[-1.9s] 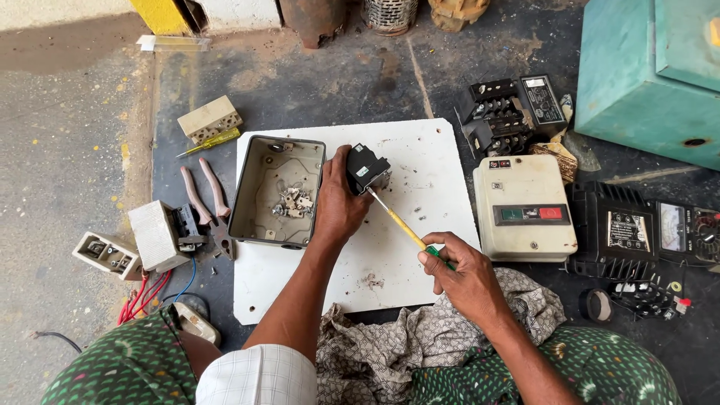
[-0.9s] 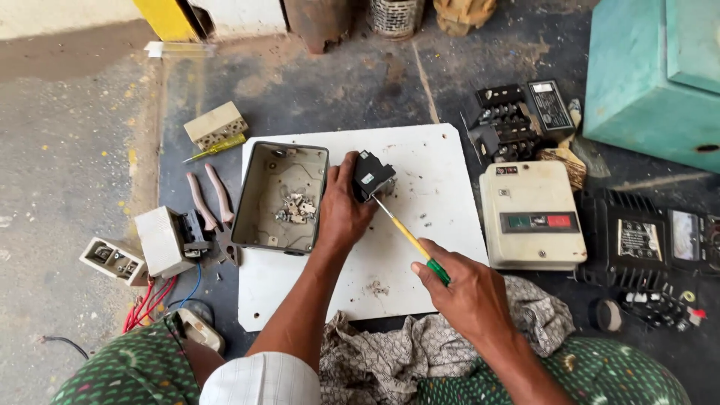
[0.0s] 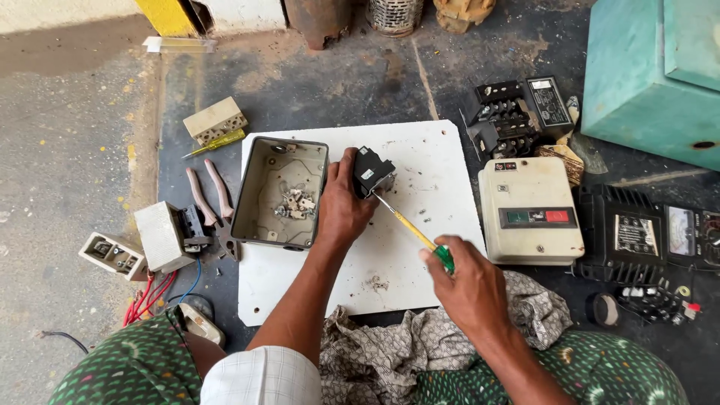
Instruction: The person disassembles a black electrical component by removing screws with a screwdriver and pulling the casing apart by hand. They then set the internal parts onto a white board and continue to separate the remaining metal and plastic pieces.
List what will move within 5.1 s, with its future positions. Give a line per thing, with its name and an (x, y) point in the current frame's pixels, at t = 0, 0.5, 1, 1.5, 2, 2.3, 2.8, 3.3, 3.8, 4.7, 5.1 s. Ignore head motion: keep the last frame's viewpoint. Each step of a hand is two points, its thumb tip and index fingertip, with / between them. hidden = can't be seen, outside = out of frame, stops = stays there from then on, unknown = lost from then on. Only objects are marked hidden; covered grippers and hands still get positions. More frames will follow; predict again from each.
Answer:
right hand: (430, 252)/(440, 248) (434, 250)/(436, 243) (432, 251)/(450, 243) (440, 251)/(444, 261) (434, 250)/(433, 274) (435, 249)/(436, 273) (436, 251)/(428, 273) (436, 250)/(430, 271) (436, 254)/(435, 263) (433, 261)/(443, 249) (435, 256)/(434, 254)

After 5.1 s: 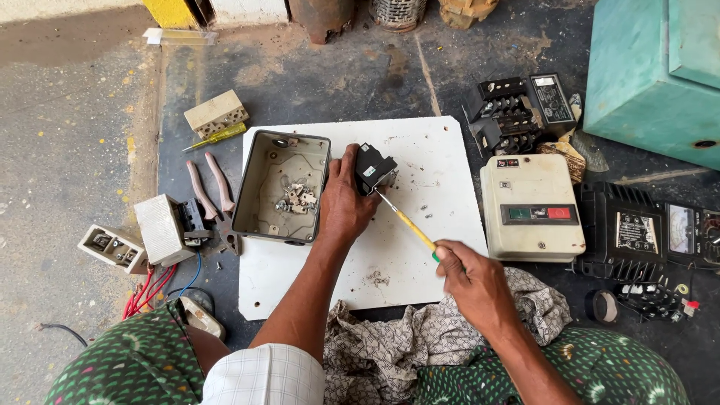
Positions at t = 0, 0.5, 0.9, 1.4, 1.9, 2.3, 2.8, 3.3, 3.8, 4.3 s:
green-handled screwdriver with yellow shaft: (423, 237) (423, 233) (427, 235) (424, 235) (424, 231) (441, 228) (433, 229) (434, 228) (434, 223) (435, 221)
left hand: (385, 192)/(355, 145) (385, 193)/(354, 145) (384, 192)/(354, 145) (385, 193)/(354, 145) (383, 189)/(356, 141) (388, 190)/(367, 130) (390, 187)/(385, 152) stops
right hand: (436, 253)/(435, 251) (436, 250)/(445, 236) (441, 249)/(444, 246) (434, 257)/(444, 242) (435, 250)/(451, 239) (446, 243)/(457, 242) (445, 237)/(440, 255) (445, 238)/(435, 245) (441, 243)/(443, 218) (449, 243)/(460, 227)

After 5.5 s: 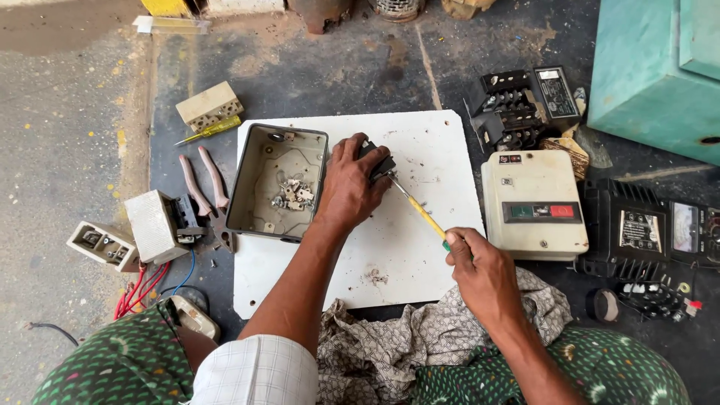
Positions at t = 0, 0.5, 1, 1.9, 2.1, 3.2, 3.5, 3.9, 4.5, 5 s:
green-handled screwdriver with yellow shaft: (436, 227) (433, 223) (435, 222) (433, 222) (438, 220) (439, 227) (437, 226) (440, 226) (439, 227) (463, 197)
left hand: (388, 183)/(385, 151) (388, 185)/(382, 152) (388, 185)/(381, 152) (387, 185)/(382, 152) (389, 184)/(383, 152) (390, 190)/(389, 154) (390, 190)/(389, 153) (389, 189)/(389, 151) (370, 190)/(392, 151) (364, 190)/(384, 175)
right hand: (449, 237)/(447, 241) (445, 237)/(453, 234) (446, 244)/(458, 229) (446, 245)/(457, 231) (449, 242)/(460, 231) (453, 241)/(455, 234) (447, 241)/(457, 232) (448, 239)/(455, 234) (445, 239)/(451, 234) (460, 204)/(468, 207)

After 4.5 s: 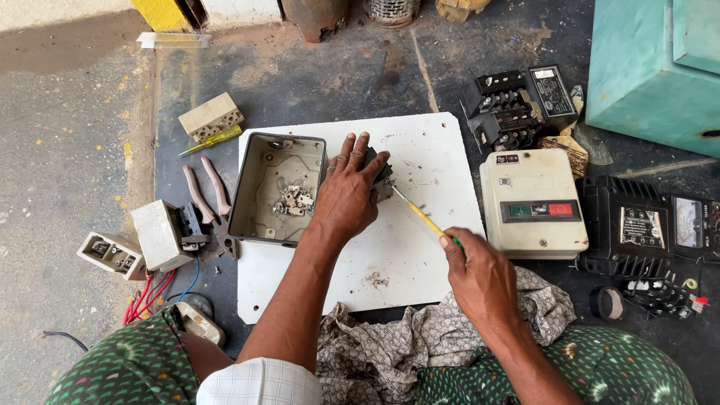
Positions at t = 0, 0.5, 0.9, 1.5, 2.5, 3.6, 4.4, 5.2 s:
green-handled screwdriver with yellow shaft: (435, 228) (460, 198) (449, 188) (445, 194) stops
left hand: (368, 194)/(388, 155) (361, 195)/(381, 179) (358, 201)/(367, 184) (363, 211)/(357, 160) (380, 196)/(359, 146) (367, 198)/(370, 181) (361, 200)/(389, 164) (358, 201)/(394, 162)
right hand: (442, 241)/(449, 235) (458, 205)/(466, 208) (445, 199)/(460, 193) (398, 187)/(403, 181) (393, 185)/(398, 184) (395, 182)/(399, 178) stops

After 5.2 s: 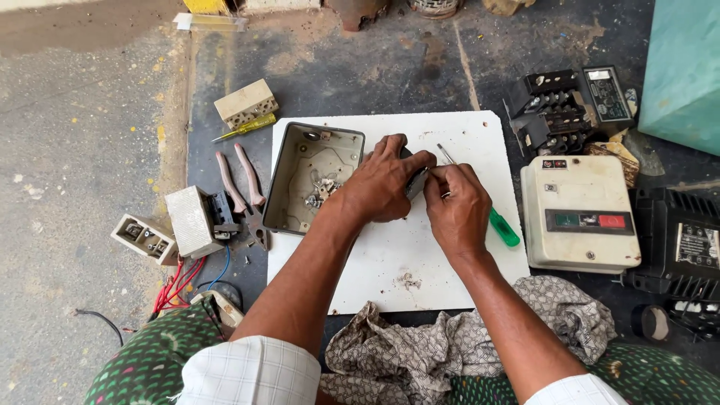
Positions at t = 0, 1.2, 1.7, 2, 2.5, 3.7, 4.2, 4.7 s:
left hand: (393, 201)/(432, 163) (392, 207)/(432, 162) (409, 212)/(431, 170) (409, 216)/(430, 173) (409, 214)/(434, 170) (411, 208)/(436, 168) (409, 214)/(433, 170) (387, 207)/(437, 167)
right hand: (433, 179)/(434, 179) (431, 183)/(435, 180) (417, 192)/(410, 200) (417, 194)/(407, 198) (416, 197)/(408, 198) (416, 193)/(406, 200) (417, 186)/(406, 204) (445, 220)/(446, 221)

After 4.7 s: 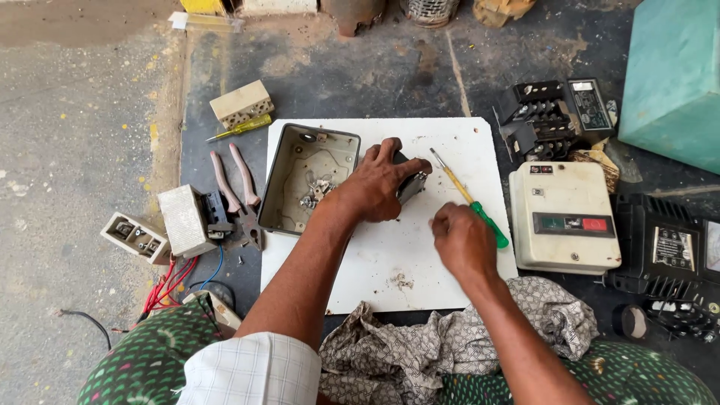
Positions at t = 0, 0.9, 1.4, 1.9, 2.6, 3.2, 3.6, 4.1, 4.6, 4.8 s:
black electrical component: (406, 177) (405, 175) (406, 175) (406, 176) (406, 177) (406, 178) (404, 180) (402, 189) stops
left hand: (382, 207)/(430, 169) (409, 186)/(422, 158) (409, 189)/(423, 158) (407, 188)/(423, 161) (408, 192)/(421, 161) (410, 192)/(422, 162) (405, 198)/(422, 173) (409, 207)/(421, 183) stops
right hand: (437, 221)/(437, 222) (426, 180)/(429, 170) (423, 182)/(429, 177) (426, 179)/(425, 175) (423, 182)/(427, 176) (426, 184)/(428, 180) (427, 193)/(431, 188) (427, 204)/(427, 199) stops

